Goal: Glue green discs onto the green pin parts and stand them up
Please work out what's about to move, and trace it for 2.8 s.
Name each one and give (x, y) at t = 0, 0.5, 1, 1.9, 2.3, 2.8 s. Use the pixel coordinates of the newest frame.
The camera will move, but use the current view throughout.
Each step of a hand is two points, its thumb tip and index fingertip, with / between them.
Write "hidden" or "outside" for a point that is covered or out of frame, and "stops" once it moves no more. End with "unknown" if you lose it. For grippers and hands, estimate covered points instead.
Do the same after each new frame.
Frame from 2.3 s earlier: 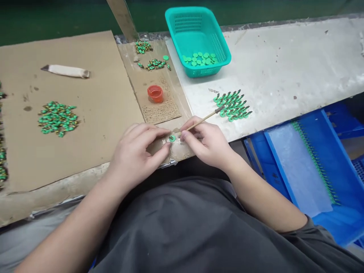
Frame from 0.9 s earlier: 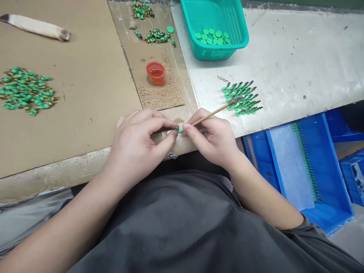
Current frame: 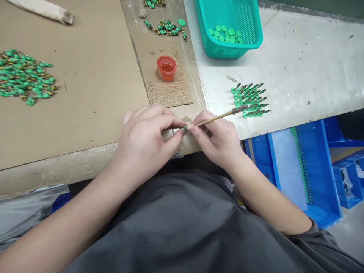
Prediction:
thin wooden glue stick: (217, 118) (234, 111) (244, 117) (235, 120) (234, 122) (247, 154)
green pin part with disc base: (185, 129) (187, 129) (190, 126) hidden hidden (242, 116)
left hand: (183, 127)/(182, 128) (181, 129)/(185, 128) (192, 121)/(190, 125) unknown
right hand: (186, 126)/(191, 137) (200, 119)/(204, 127) (212, 121)/(212, 130) (209, 124)/(207, 133) (209, 124)/(206, 134) (231, 157)/(227, 164)

